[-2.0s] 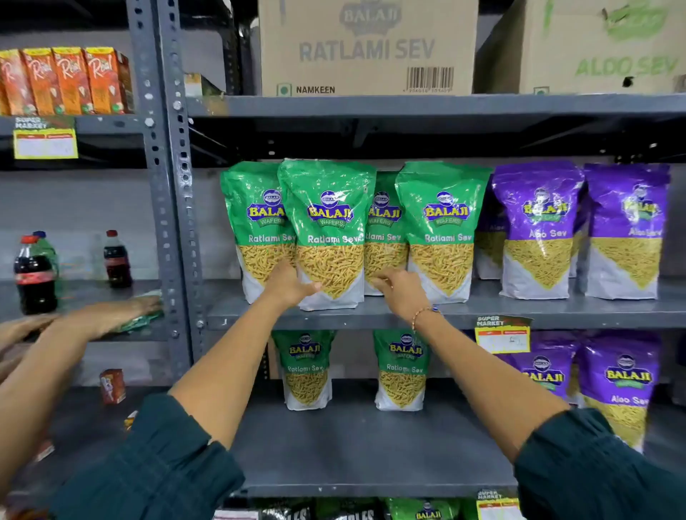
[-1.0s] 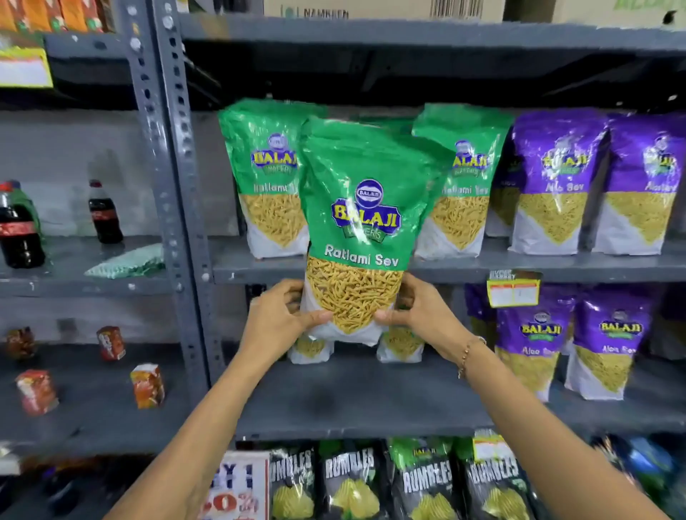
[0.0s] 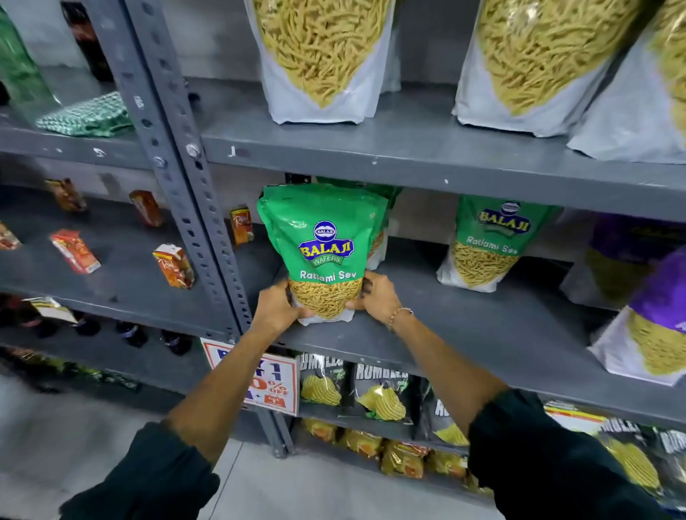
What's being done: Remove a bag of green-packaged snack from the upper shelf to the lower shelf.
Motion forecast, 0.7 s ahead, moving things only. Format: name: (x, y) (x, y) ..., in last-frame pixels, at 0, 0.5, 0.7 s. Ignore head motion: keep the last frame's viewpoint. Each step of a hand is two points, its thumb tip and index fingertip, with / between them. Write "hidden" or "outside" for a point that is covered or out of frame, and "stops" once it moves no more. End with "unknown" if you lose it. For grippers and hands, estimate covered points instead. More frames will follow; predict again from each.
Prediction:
left hand: (316, 316)/(298, 292) (309, 306)/(283, 292) (334, 299)/(325, 295)
right hand: (347, 311)/(351, 281) (348, 303)/(357, 274) (379, 307)/(379, 299)

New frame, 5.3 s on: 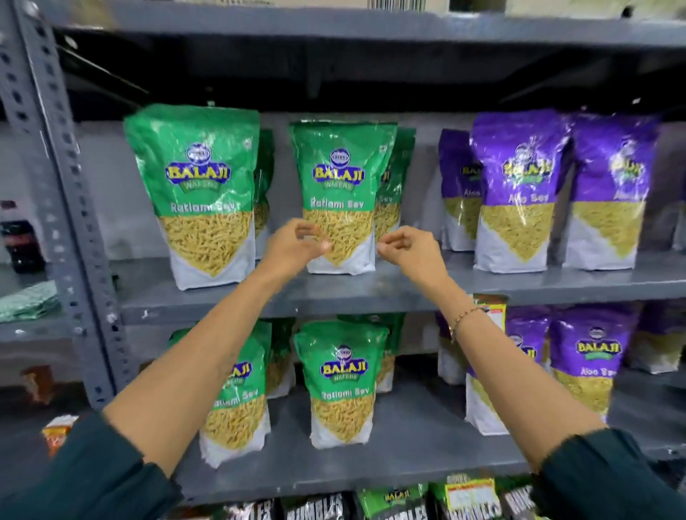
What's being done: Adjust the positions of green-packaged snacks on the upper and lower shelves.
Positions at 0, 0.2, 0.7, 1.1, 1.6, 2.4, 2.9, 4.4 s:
green Ratlami Sev snack bag: (343, 382) (343, 382) (343, 382) (343, 382) (343, 382) (343, 382) (343, 382) (367, 370)
green Ratlami Sev snack bag: (341, 197) (341, 199) (355, 194) (384, 198) (385, 197) (385, 197) (385, 197) hidden
green Ratlami Sev snack bag: (202, 198) (202, 198) (202, 198) (202, 198) (202, 198) (223, 193) (223, 197) hidden
left hand: (331, 244)/(316, 227) (331, 251)/(289, 232) (345, 254)/(329, 250) (373, 258)/(353, 250) (315, 234)/(299, 218) (216, 252)/(205, 244) (206, 247)/(184, 243) (354, 427)/(344, 407)
right hand: (380, 247)/(381, 243) (359, 245)/(376, 235) (367, 254)/(371, 237) (399, 258)/(398, 240) (378, 218)/(384, 215) (234, 254)/(250, 247) (239, 251)/(259, 242) (385, 426)/(387, 402)

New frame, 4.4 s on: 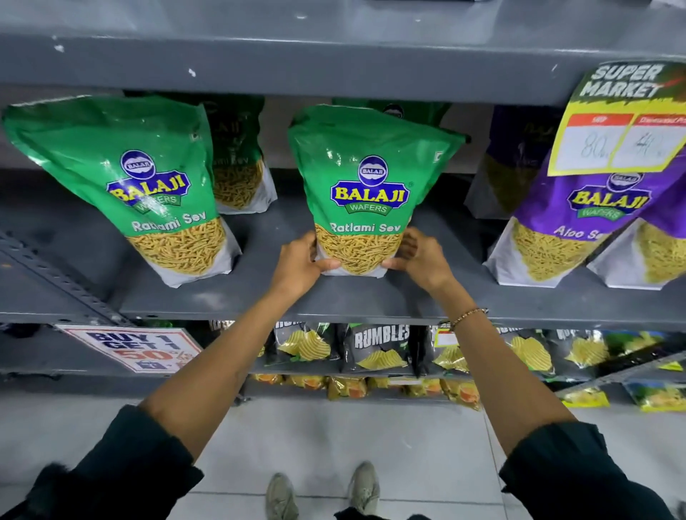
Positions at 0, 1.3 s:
green Ratlami Sev snack bag: (367, 199) (402, 201)
left hand: (340, 266)/(330, 241) (181, 279)/(114, 262)
right hand: (380, 268)/(388, 240) (232, 270)/(251, 231)

